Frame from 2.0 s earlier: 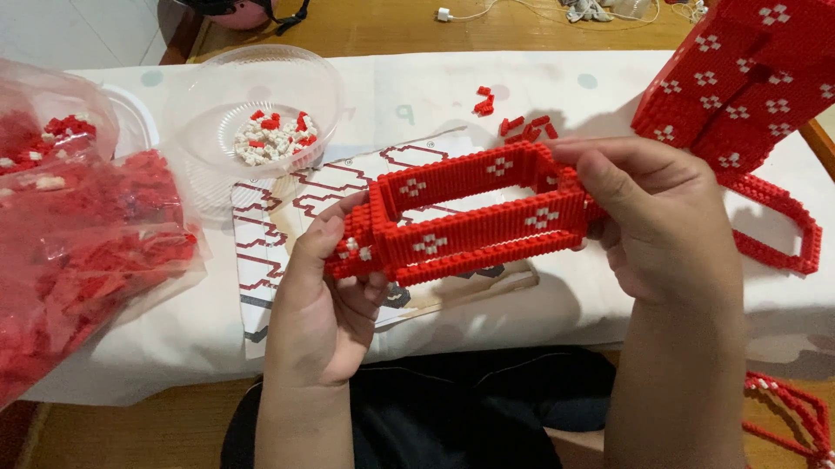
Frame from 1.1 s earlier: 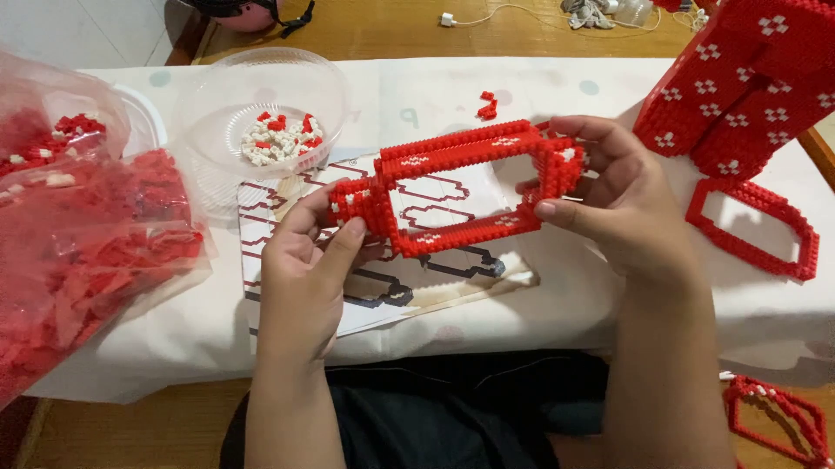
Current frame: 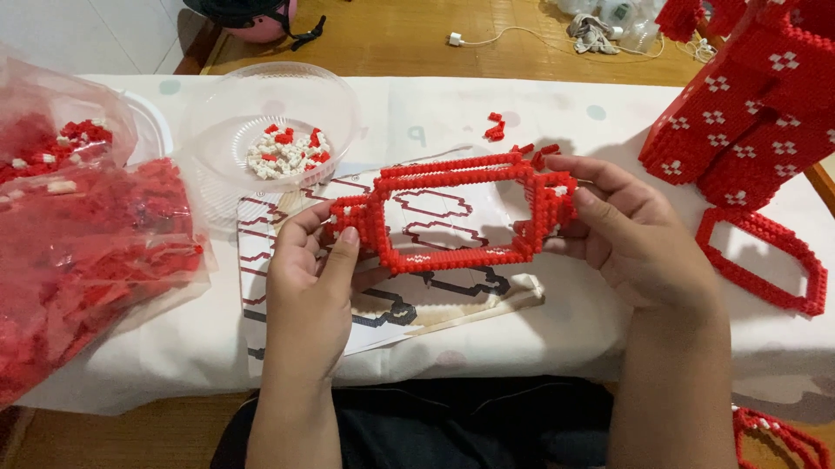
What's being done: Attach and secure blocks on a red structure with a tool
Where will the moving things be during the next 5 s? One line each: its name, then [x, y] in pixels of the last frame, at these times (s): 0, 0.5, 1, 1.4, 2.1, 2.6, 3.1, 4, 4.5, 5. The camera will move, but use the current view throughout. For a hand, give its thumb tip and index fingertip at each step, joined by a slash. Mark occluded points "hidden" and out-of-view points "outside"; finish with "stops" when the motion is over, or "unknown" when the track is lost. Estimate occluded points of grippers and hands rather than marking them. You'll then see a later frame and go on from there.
tall red block frame with white flower pattern: [454, 211] [457, 214] [457, 236] [505, 232] [719, 236] [831, 308] outside outside outside outside
flat red block outline: [454, 219] [459, 223] [458, 258] [470, 264] [497, 254] [507, 256] [500, 255] [502, 268] [502, 269] [521, 259]
left hand: [348, 231]/[334, 207] [356, 228]/[345, 216] [376, 243]/[372, 217] [382, 233]/[384, 242] [471, 319]/[417, 210] [545, 323]/[504, 205] [554, 303]/[511, 213] [536, 309]/[509, 218] [541, 318]/[503, 209] [519, 306]/[497, 203]
right hand: [574, 198]/[549, 163] [566, 201]/[546, 166] [544, 244]/[555, 192] [535, 295]/[538, 174] [675, 279]/[729, 226] [784, 364]/outside outside outside outside [766, 363]/[779, 350]

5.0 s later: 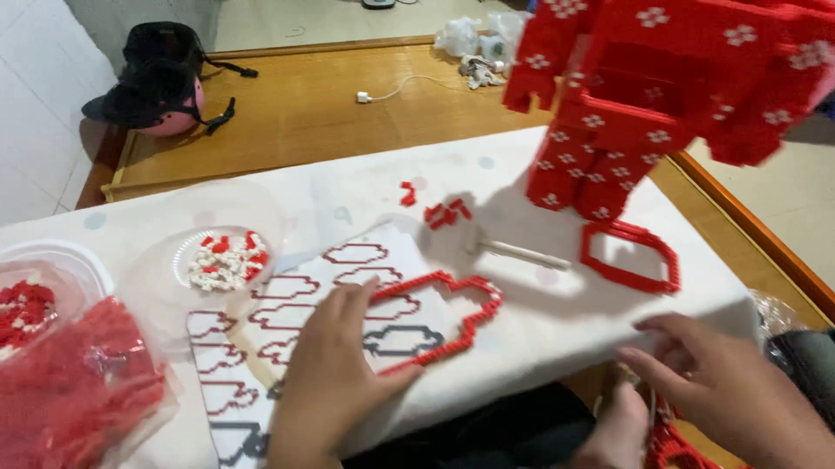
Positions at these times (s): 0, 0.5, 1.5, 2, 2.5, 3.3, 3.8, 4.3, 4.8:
flat red block outline: [411, 326] [379, 326] [383, 331] [394, 349] [395, 352] [392, 324] [350, 336] [361, 345] [383, 330]
small white mallet: [514, 251] [483, 239] [455, 248] stops
left hand: [419, 368]/[378, 280] [372, 345]/[344, 288] [339, 328]/[350, 299] [351, 338]/[366, 327] [363, 327]/[371, 318] [391, 388]/[349, 299] [357, 402]/[323, 314] [374, 397]/[343, 315] [375, 400]/[346, 310]
right hand: [621, 357]/[633, 339] [490, 247]/[492, 241] [406, 306]/[402, 275] [403, 333]/[392, 286] [404, 337]/[392, 297] [410, 280]/[401, 262] [205, 252]/[206, 248] [196, 244]/[204, 243] [400, 302]/[393, 303]

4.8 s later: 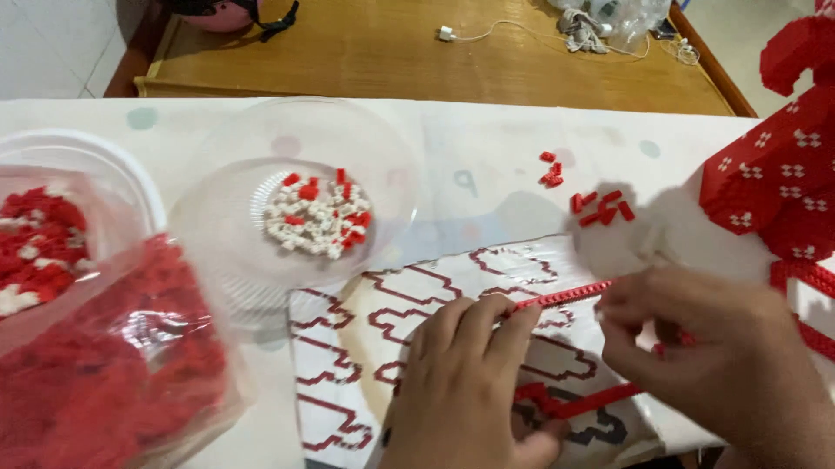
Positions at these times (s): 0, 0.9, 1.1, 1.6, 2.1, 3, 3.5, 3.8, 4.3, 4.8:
flat red block outline: [581, 349] [604, 341] [600, 344] [597, 342] [600, 344] [619, 339] [621, 337] stops
tiny white block: [601, 314] [603, 340] [603, 345] [605, 343] [608, 345] [590, 371] [596, 374] [580, 383] stops
left hand: [550, 433]/[534, 312] [523, 398]/[517, 358] [512, 416]/[503, 392] [524, 414]/[522, 371] [512, 403]/[516, 381] [489, 405]/[501, 401] [511, 407]/[522, 409] [518, 407]/[531, 413] [518, 394]/[532, 396] [524, 389]/[536, 387]
right hand: [613, 320]/[607, 320] [611, 360]/[603, 329] [614, 350]/[604, 333] [606, 348]/[608, 330] [610, 346]/[609, 333] [584, 372]/[588, 358] [586, 376]/[601, 365] [573, 385]/[581, 383] [570, 391]/[572, 380] [573, 393]/[576, 381]

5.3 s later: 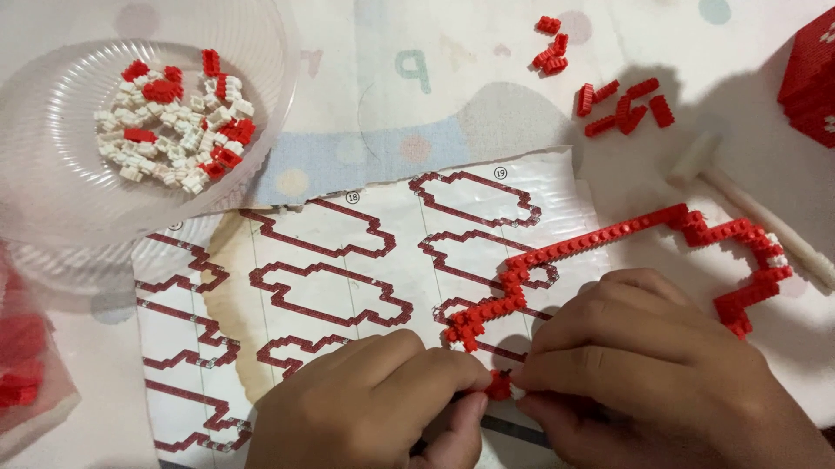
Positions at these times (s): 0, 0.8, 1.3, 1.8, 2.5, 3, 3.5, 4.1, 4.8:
flat red block outline: [611, 306] [614, 308] [619, 314] [583, 340] [542, 346] [527, 355] [593, 324] [605, 304] [597, 302]
tiny red block: hidden hidden hidden hidden hidden hidden hidden [559, 379] [517, 365]
left hand: [461, 383]/[479, 382] [456, 381]/[478, 380] [482, 393]/[498, 374] [512, 408]/[480, 388] [500, 430]/[490, 412] [501, 444]/[485, 404] [504, 404]/[487, 388] [492, 396]/[508, 349] [479, 381]/[489, 376]
right hand: [510, 394]/[518, 384] [523, 391]/[523, 387] [531, 403]/[521, 392] [504, 342]/[498, 277] [173, 94]/[193, 115] [166, 130]/[171, 127] [597, 326]/[602, 314] [558, 383]/[568, 370] [529, 394]/[520, 376]

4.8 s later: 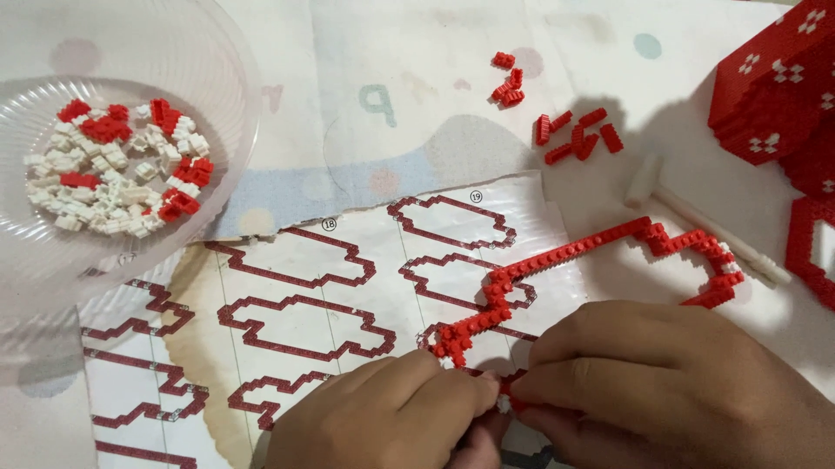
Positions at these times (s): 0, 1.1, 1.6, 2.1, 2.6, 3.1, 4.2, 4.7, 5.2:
flat red block outline: [581, 317] [586, 319] [589, 311] [590, 320] [591, 318] [588, 322] [594, 331] stops
tiny white block: [504, 404] hidden hidden hidden [503, 401] [506, 399] [505, 420] stops
tiny red block: [510, 387] [504, 384] [506, 376] [512, 383] [518, 392] [524, 391] [526, 407] [529, 406] hidden
small red block: hidden hidden hidden [511, 91] [511, 91] [511, 91] hidden [582, 324] [532, 418]
left hand: [471, 407]/[481, 401] [450, 431]/[460, 422] [484, 410]/[443, 433] [470, 414]/[447, 430] [510, 401]/[496, 375] [511, 408]/[496, 400] [507, 419]/[506, 398] [505, 422]/[504, 401] [498, 422]/[501, 406]
right hand: [525, 415]/[514, 398] [538, 433]/[509, 393] [543, 421]/[546, 416] [526, 422]/[528, 411] [606, 301]/[595, 254] [618, 244]/[617, 209] [588, 340]/[572, 327] [585, 341]/[588, 296] [545, 431]/[547, 413]

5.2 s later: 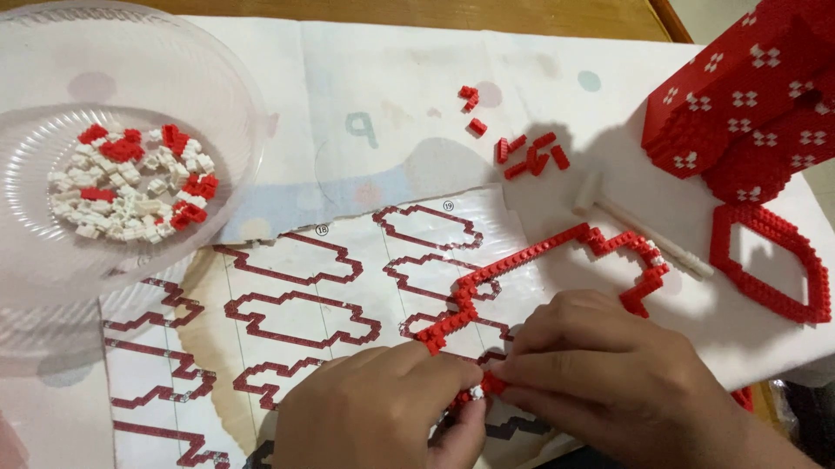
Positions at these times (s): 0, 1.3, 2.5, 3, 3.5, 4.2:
left hand: [468, 394]/[470, 381] [468, 403]/[453, 404] [459, 402]/[465, 391] [473, 391]/[444, 404] [457, 401]/[460, 393] [468, 389]/[461, 392]
right hand: [503, 391]/[504, 376] [501, 395]/[500, 384] [509, 396]/[495, 371] [507, 396]/[494, 394] [509, 396]/[491, 379] [527, 371]/[505, 347]

